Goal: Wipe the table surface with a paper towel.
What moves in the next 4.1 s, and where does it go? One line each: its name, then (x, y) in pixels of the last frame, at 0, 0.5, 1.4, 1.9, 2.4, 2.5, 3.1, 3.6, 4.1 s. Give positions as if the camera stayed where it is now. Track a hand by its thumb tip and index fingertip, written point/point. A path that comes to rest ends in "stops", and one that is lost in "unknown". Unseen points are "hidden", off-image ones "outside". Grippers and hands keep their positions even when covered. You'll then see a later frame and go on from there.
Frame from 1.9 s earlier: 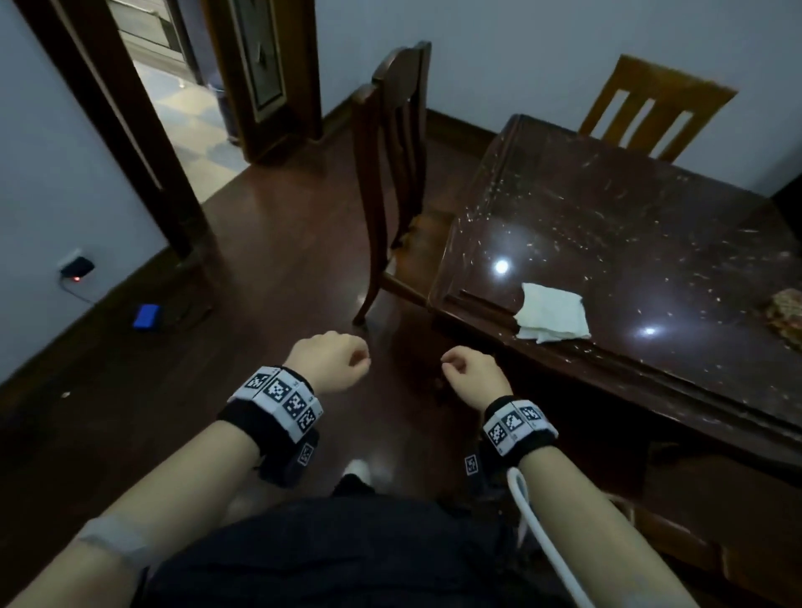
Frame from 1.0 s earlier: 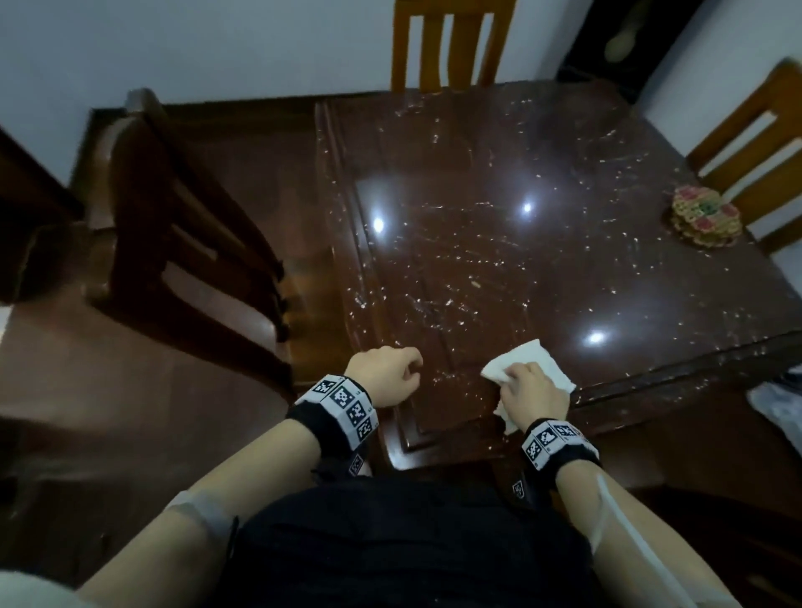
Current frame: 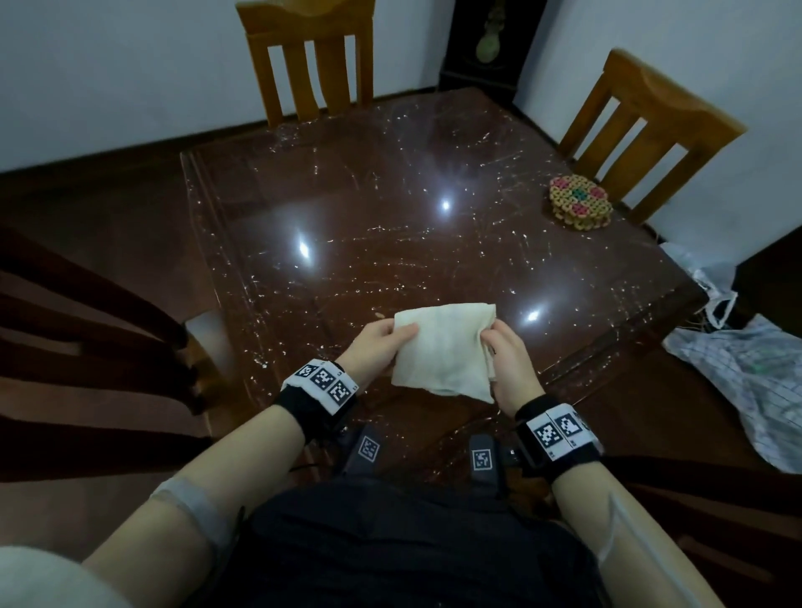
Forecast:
white paper towel: (445, 350) (433, 345) (434, 341) (429, 359) (443, 395) (450, 412) (514, 345) (481, 350) (328, 434)
left hand: (415, 324)/(421, 332) (439, 300)/(435, 323) (421, 315)/(426, 319) (451, 318)/(438, 316) (456, 342)/(465, 356) (457, 348)/(467, 361) (398, 358)/(397, 343) (330, 394)/(331, 382) (264, 402)/(271, 391)
right hand: (476, 332)/(460, 323) (415, 340)/(428, 332) (476, 336)/(459, 326) (430, 364)/(414, 345) (443, 379)/(445, 342) (445, 390)/(451, 381) (514, 366)/(515, 349) (465, 364)/(464, 340) (328, 455)/(311, 426)

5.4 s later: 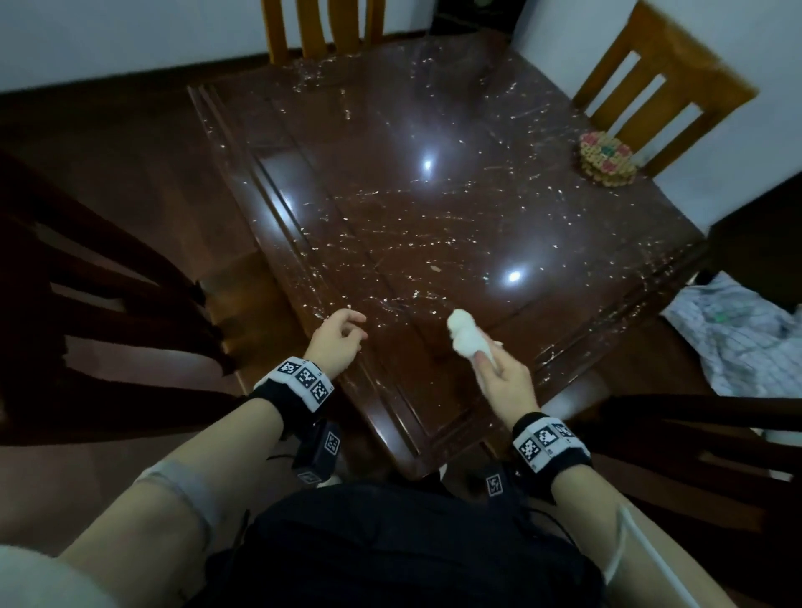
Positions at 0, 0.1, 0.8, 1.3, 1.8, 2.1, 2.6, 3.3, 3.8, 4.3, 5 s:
white paper towel: (470, 340) (517, 332) (581, 287) (574, 301) (471, 390) (568, 348) (603, 320) (484, 417) (516, 366) (433, 408) (384, 369)
left hand: (357, 327)/(366, 319) (377, 324)/(387, 317) (499, 306)/(501, 294) (484, 309)/(488, 298) (439, 355)/(449, 343) (439, 351)/(444, 337) (460, 328)/(464, 316) (400, 369)/(408, 356) (352, 382)/(362, 368) (328, 388)/(338, 375) (279, 424)/(289, 409)
right hand: (478, 352)/(477, 329) (520, 342)/(526, 326) (575, 292)/(566, 291) (566, 308)/(563, 292) (471, 404)/(461, 378) (567, 355)/(564, 347) (599, 328)/(601, 315) (481, 429)/(476, 404) (514, 381)/(512, 367) (426, 433)/(405, 404) (390, 394)/(358, 375)

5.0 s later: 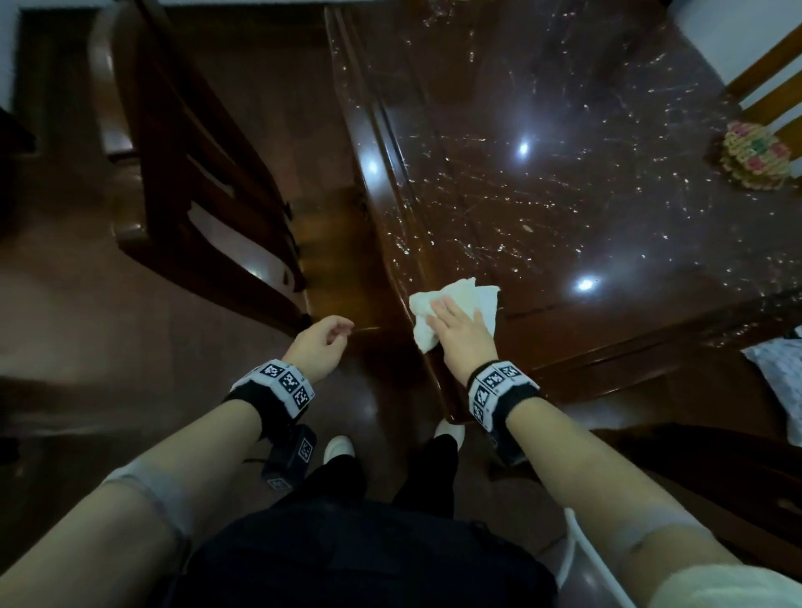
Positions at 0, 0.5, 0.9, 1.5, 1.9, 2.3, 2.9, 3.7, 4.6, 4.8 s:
white paper towel: (452, 311) (472, 398) (593, 378) (518, 420) (513, 392) (437, 414) (524, 387) (556, 400) (531, 426) (643, 395)
left hand: (343, 333)/(354, 324) (397, 330)/(407, 323) (411, 334)/(421, 322) (431, 326)/(437, 323) (432, 324)/(439, 322) (425, 320)/(435, 319) (435, 315)/(443, 312) (461, 305)/(468, 307) (498, 312)/(506, 315) (515, 306)/(521, 297)
right hand: (452, 336)/(425, 310) (499, 412)/(481, 390) (593, 390)/(592, 384) (546, 414)/(535, 393) (508, 409)/(509, 386) (452, 421)/(442, 411) (519, 394)/(523, 380) (585, 385)/(574, 387) (554, 403)/(542, 410) (667, 382)/(649, 393)

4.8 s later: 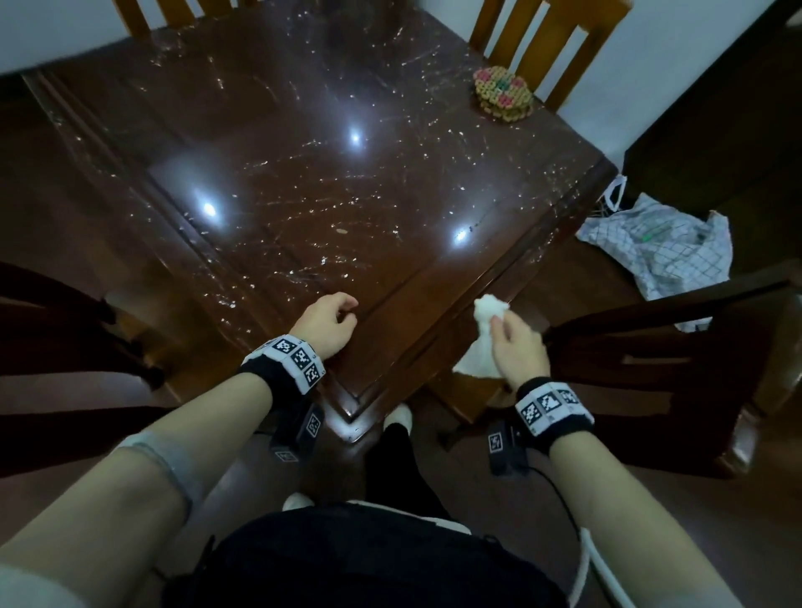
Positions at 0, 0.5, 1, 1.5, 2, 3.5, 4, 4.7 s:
white paper towel: (485, 336) (485, 234) (538, 189) (561, 183) (504, 224) (578, 159) (536, 167) (566, 135)
left hand: (352, 311)/(357, 299) (420, 241)/(422, 234) (457, 216)/(458, 211) (470, 239)/(453, 214) (464, 246)/(446, 212) (511, 213)/(514, 213) (512, 210)/(518, 205) (517, 195)/(517, 210)
right hand: (495, 317)/(490, 332) (470, 245)/(480, 226) (547, 173)/(538, 173) (545, 183)/(545, 173) (487, 230)/(476, 215) (566, 157)/(563, 147) (541, 168)/(534, 158) (552, 133)/(550, 123)

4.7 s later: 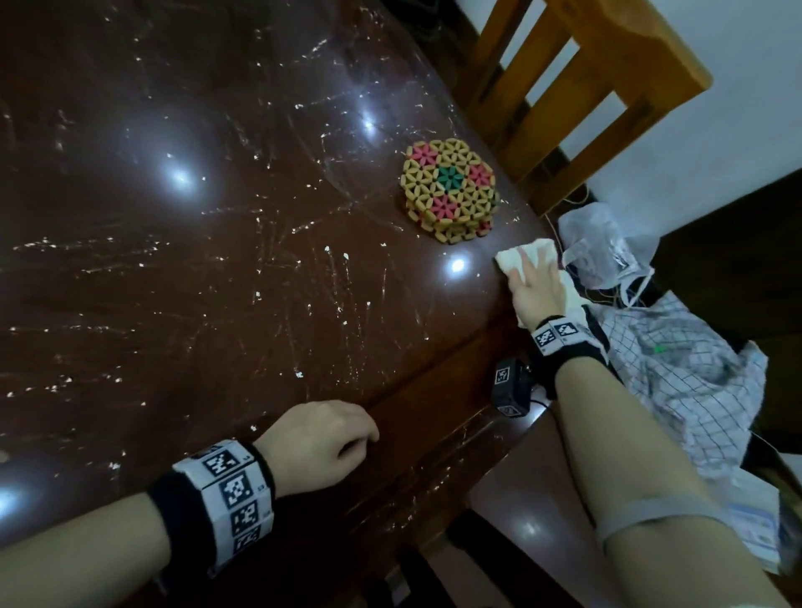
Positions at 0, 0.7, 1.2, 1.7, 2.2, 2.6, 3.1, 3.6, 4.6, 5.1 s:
white paper towel: (539, 276) (484, 353) (564, 347) (486, 423) (331, 549) outside (522, 439) (578, 358) (458, 468) outside
left hand: (367, 437)/(380, 441) (375, 438)/(392, 427) (384, 435)/(403, 399) (354, 455)/(376, 423) outside/(204, 562) outside/(154, 576) (289, 494)/(318, 446) (379, 456)/(398, 414) (303, 511)/(331, 472) outside
right hand: (515, 269)/(521, 246) (488, 364)/(487, 338) (553, 349)/(560, 325) (478, 422)/(484, 394) (315, 561)/(328, 524) outside/(326, 573) (531, 436)/(534, 412) (571, 341)/(592, 330) (447, 468)/(463, 432) outside/(281, 569)

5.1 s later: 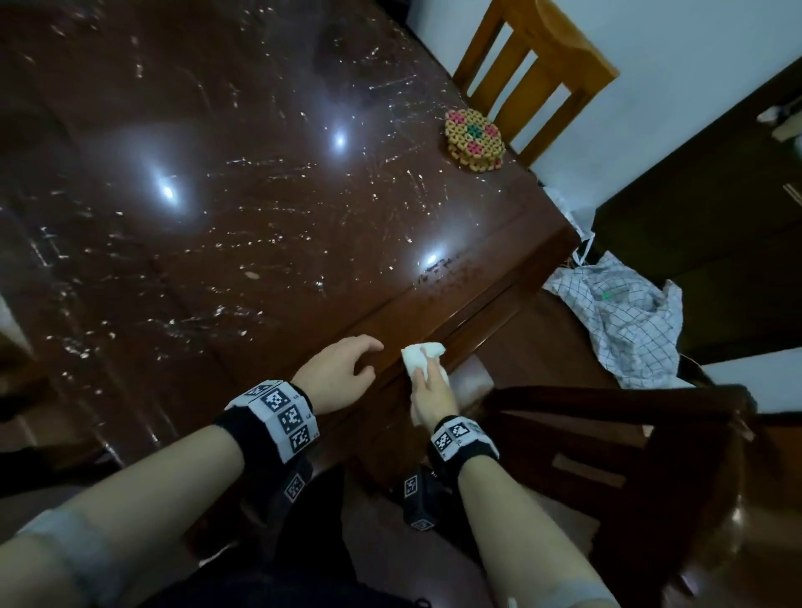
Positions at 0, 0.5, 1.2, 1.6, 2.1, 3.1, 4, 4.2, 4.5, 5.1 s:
white paper towel: (424, 369) (461, 396) (432, 352) (355, 418) (244, 532) (363, 354) (149, 425) (201, 422) (205, 465) (321, 516)
left hand: (373, 365)/(384, 342) (341, 377)/(355, 356) (291, 364)/(304, 341) (153, 421)/(86, 352) (160, 433)/(80, 371) (188, 424)/(131, 363) (57, 450)/(55, 401) (53, 462)/(51, 412) (64, 470)/(71, 419) (165, 433)/(169, 392)
right hand: (416, 366)/(422, 347) (473, 382)/(472, 375) (430, 355)/(430, 342) (350, 420)/(355, 402) (238, 526)/(239, 511) (342, 363)/(350, 333) (173, 444)/(154, 411) (198, 439)/(166, 412) (200, 497)/(163, 463) (327, 521)/(321, 491)

